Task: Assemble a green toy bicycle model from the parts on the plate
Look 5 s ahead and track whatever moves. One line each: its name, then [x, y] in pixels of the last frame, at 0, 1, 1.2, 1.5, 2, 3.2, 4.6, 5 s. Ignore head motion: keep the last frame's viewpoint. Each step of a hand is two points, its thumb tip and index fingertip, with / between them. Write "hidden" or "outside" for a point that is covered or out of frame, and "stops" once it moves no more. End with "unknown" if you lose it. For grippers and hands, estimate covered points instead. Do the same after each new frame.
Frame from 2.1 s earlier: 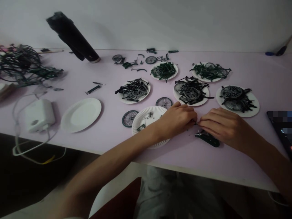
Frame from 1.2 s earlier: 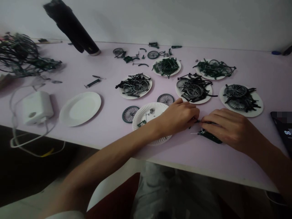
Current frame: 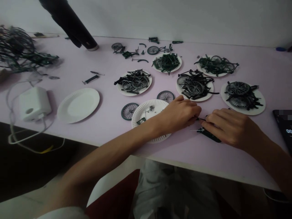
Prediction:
green toy bicycle frame: [209, 133] [210, 133] [210, 134] [211, 132] [206, 128] [207, 126] [206, 128] [206, 131]
left hand: [196, 116]/[193, 119] [195, 116]/[193, 116] [193, 131]/[193, 127] [195, 127]/[193, 129] [193, 124]/[191, 117] [190, 121]/[186, 120] stops
right hand: [208, 122]/[207, 128] [212, 124]/[203, 126] [214, 123]/[205, 121] [203, 132]/[202, 128] [203, 124]/[196, 125] [200, 123]/[198, 125] [197, 124]/[192, 124] [197, 126]/[190, 126]

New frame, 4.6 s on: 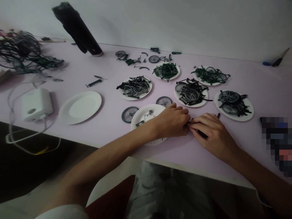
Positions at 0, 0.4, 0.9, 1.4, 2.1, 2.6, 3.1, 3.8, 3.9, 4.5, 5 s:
green toy bicycle frame: [200, 132] [200, 134] [201, 134] [204, 131] [207, 129] [206, 129] [206, 130] [205, 131] stops
black spoked toy wheel: [164, 102] [164, 102] [164, 102] [164, 102] [164, 102] [167, 103] [167, 103] [157, 129] [154, 137] [146, 143] [185, 149]
left hand: [186, 126]/[182, 126] [186, 127]/[181, 126] [189, 124]/[179, 122] [196, 117]/[187, 116] [169, 103]/[163, 96] [169, 102]/[166, 97] [170, 103]/[167, 96] [166, 128]/[167, 125] [158, 133]/[165, 127] [148, 128]/[154, 127] [176, 148]/[182, 148]
right hand: [192, 127]/[187, 127] [191, 130]/[186, 129] [199, 131]/[196, 130] [202, 125]/[200, 125] [205, 120]/[203, 122] [205, 121]/[202, 123] [203, 123]/[201, 123] stops

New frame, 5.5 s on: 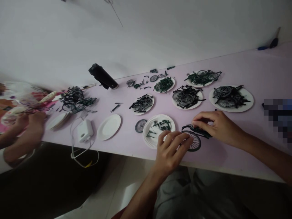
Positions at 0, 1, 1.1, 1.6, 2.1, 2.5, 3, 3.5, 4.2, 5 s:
green toy bicycle frame: [199, 131] [200, 133] [200, 133] [203, 123] [198, 124] [199, 125] [199, 125] [198, 124] [200, 125] [198, 119]
black spoked toy wheel: [192, 142] [195, 136] [195, 136] [198, 124] [195, 126] [195, 127] [195, 127] [194, 126] [196, 126] [193, 121]
left hand: [186, 143]/[193, 139] [188, 138]/[193, 137] [188, 139]/[191, 137] [193, 123]/[193, 124] [189, 125]/[189, 126] [189, 125]/[190, 126] [189, 124]/[189, 125] [188, 124]/[189, 126] [190, 125]/[190, 126] [189, 122]/[188, 120]
right hand: [192, 123]/[191, 125] [191, 125]/[190, 127] [191, 126]/[190, 128] [197, 113]/[197, 117] [194, 115]/[194, 120] [194, 115]/[194, 120] [194, 115]/[194, 120] [195, 115]/[195, 119] [195, 116]/[195, 119] [196, 123]/[188, 112]

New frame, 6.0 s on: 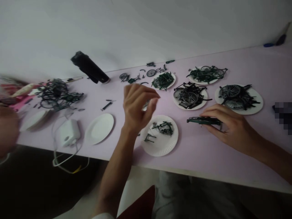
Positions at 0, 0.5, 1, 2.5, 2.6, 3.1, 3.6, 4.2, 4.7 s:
green toy bicycle frame: [206, 121] [204, 121] [205, 119] [203, 126] [203, 126] [200, 125] [202, 123] [199, 118] [200, 118]
black spoked toy wheel: [202, 122] [201, 123] [203, 121] [199, 131] [199, 132] [196, 132] [197, 130] [195, 123] [194, 123]
left hand: [159, 99]/[161, 102] [148, 91]/[147, 101] [156, 96]/[152, 105] [155, 97]/[150, 105] [155, 96]/[150, 105] [157, 98]/[150, 107] [162, 100]/[156, 109] [187, 121]/[187, 117] [188, 122]/[185, 122]
right hand: [205, 125]/[198, 118] [207, 124]/[202, 120] [211, 122]/[205, 117] [210, 131]/[201, 119] [211, 131]/[201, 122] [201, 139]/[194, 131] [201, 140]/[192, 131] [200, 132]/[192, 121] [201, 131]/[191, 123]

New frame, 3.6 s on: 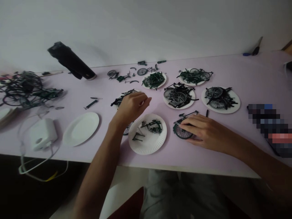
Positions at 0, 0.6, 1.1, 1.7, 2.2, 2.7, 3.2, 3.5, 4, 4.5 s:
green toy bicycle frame: [188, 122] [186, 116] [186, 117] [186, 120] [188, 122] stops
black spoked toy wheel: [183, 128] [181, 121] [181, 121] [183, 124] [185, 130] stops
left hand: [150, 99]/[145, 108] [174, 119]/[174, 116] [175, 120]/[173, 120] [174, 125]/[176, 120] [175, 133]/[181, 124] stops
right hand: [187, 137]/[179, 129] [186, 129]/[179, 119] [187, 128]/[178, 121] [186, 132]/[180, 124] [185, 130]/[184, 133] [185, 130]/[184, 134] [184, 127]/[182, 130] [184, 128]/[183, 131] [184, 129]/[183, 130] [185, 128]/[181, 131]

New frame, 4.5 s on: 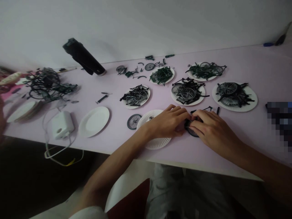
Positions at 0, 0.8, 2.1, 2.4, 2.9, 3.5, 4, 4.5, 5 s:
green toy bicycle frame: [198, 119] [200, 118] [194, 121] [193, 117] [191, 118] [190, 124] [187, 127] [193, 122] [195, 114]
black spoked toy wheel: [194, 127] [197, 127] [198, 123] [200, 119] [200, 111] [199, 122] [194, 136] [199, 134] [200, 129]
left hand: [184, 130]/[189, 121] [184, 122]/[184, 116] [190, 124]/[190, 117] [189, 121]/[191, 106] [188, 119]/[182, 116] [190, 124]/[187, 115] [184, 116]/[183, 110] [164, 99]/[164, 101] [158, 132]/[160, 126]
right hand: [194, 126]/[190, 129] [199, 138]/[192, 127] [201, 125]/[192, 115] [199, 124]/[194, 114] [198, 117]/[198, 105] [196, 122]/[191, 123] [191, 135]/[185, 129] [202, 135]/[194, 126] [204, 127]/[191, 117]

